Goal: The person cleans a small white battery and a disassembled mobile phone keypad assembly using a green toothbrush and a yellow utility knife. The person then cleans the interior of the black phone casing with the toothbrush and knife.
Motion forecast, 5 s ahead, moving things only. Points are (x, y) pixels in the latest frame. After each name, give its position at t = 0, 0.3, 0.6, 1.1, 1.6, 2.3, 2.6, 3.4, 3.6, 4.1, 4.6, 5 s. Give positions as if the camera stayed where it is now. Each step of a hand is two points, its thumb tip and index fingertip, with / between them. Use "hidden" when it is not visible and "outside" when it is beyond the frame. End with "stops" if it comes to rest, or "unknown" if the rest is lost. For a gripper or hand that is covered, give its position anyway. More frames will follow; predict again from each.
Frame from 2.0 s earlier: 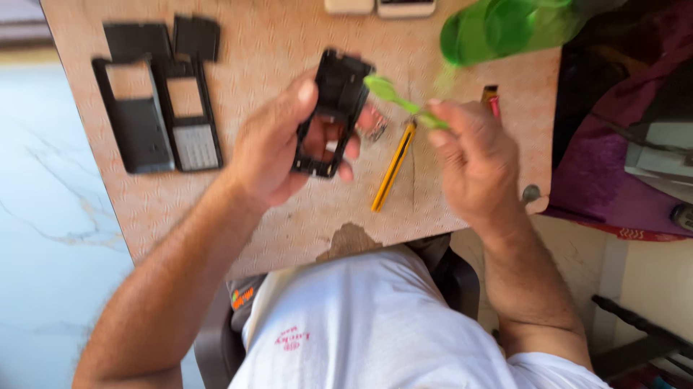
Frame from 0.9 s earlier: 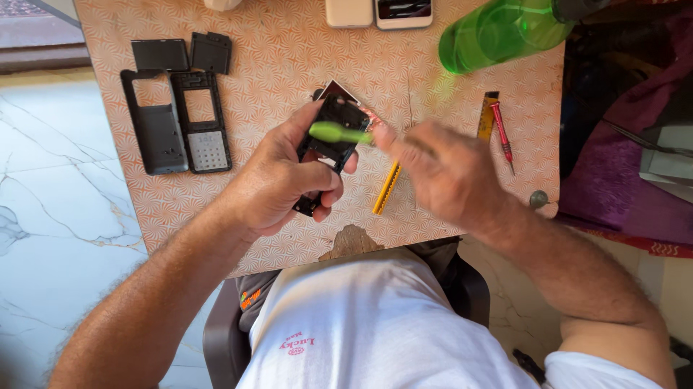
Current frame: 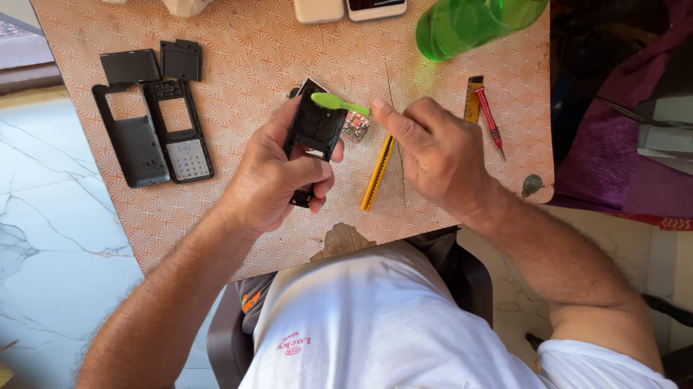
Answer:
black phone inner casing frame: (313, 146) (320, 146) (315, 153) (317, 151) (314, 150) (289, 134) (250, 130) (220, 127) (218, 124) stops
green toothbrush: (377, 115) (369, 141) (380, 122) (385, 120) (375, 157) (375, 169) (344, 173) (317, 194) (318, 190) (320, 193) (319, 186) (329, 172)
left hand: (329, 171)/(330, 107) (332, 172)/(337, 114) (331, 176)/(337, 112) (330, 180)/(336, 109) (291, 129)/(330, 94) (250, 126)/(320, 114) (203, 136)/(283, 112) (150, 148)/(250, 122) (146, 149)/(249, 117) (145, 152)/(248, 113) (145, 148)/(250, 109) (130, 146)/(244, 114)
right hand: (391, 131)/(371, 108) (393, 142)/(371, 120) (392, 139)/(369, 120) (406, 127)/(381, 108) (402, 150)/(378, 134) (393, 177)/(371, 163) (357, 190)/(335, 173) (344, 193)/(320, 174) (346, 192)/(318, 175) (346, 192)/(323, 176) (345, 187)/(321, 168) (352, 184)/(332, 178)

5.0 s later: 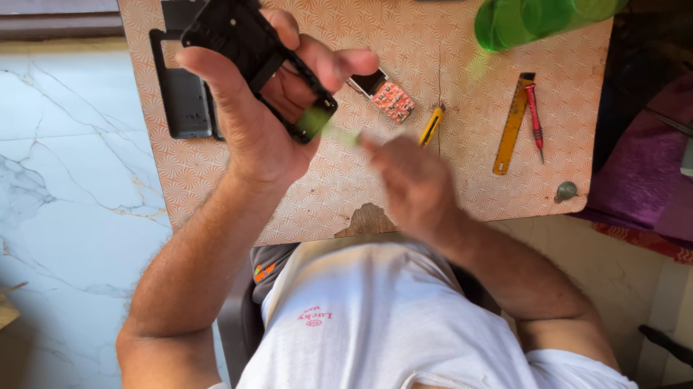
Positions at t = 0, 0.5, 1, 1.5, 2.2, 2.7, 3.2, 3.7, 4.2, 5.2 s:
black phone inner casing frame: (261, 63) (262, 79) (271, 78) (284, 83) (315, 92) (352, 97) (345, 92) (344, 90) (326, 79) (341, 89)
green toothbrush: (363, 143) (397, 146) (365, 157) (387, 139) (440, 145) (474, 90) (456, 83) stops
yellow utility knife: (423, 142) (423, 142) (423, 142) (423, 142) (423, 142) (423, 142) (430, 149) (352, 153) (381, 116) (449, 57)
left hand: (172, 73)/(291, 62) (157, 60)/(287, 81) (186, 54)/(298, 68) (200, 45)/(309, 73) (263, 50)/(345, 76) (310, 44)/(390, 83) (311, 51)/(383, 75) (315, 53)/(377, 69) (318, 67)/(355, 63) (351, 125)/(364, 54)
right hand: (381, 161)/(365, 149) (407, 162)/(404, 133) (386, 168)/(364, 144) (408, 157)/(389, 129) (445, 160)/(452, 133) (479, 105)/(490, 87) (445, 154)/(436, 136) (383, 204)/(398, 154) (378, 148)/(406, 118) (412, 105)/(430, 68)

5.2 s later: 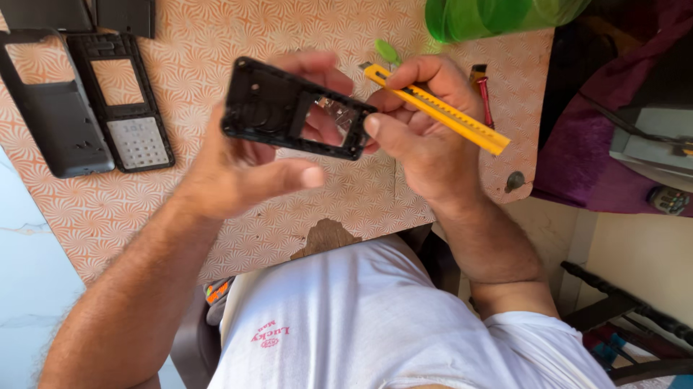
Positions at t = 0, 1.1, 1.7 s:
black phone inner casing frame: (297, 109) (252, 149) (260, 158)
yellow utility knife: (435, 107) (385, 163) (380, 166)
left hand: (319, 169)/(323, 70) (290, 161)/(297, 131) (300, 179)/(308, 138)
right hand: (375, 118)/(394, 79) (343, 156)/(350, 145) (349, 162)/(355, 148)

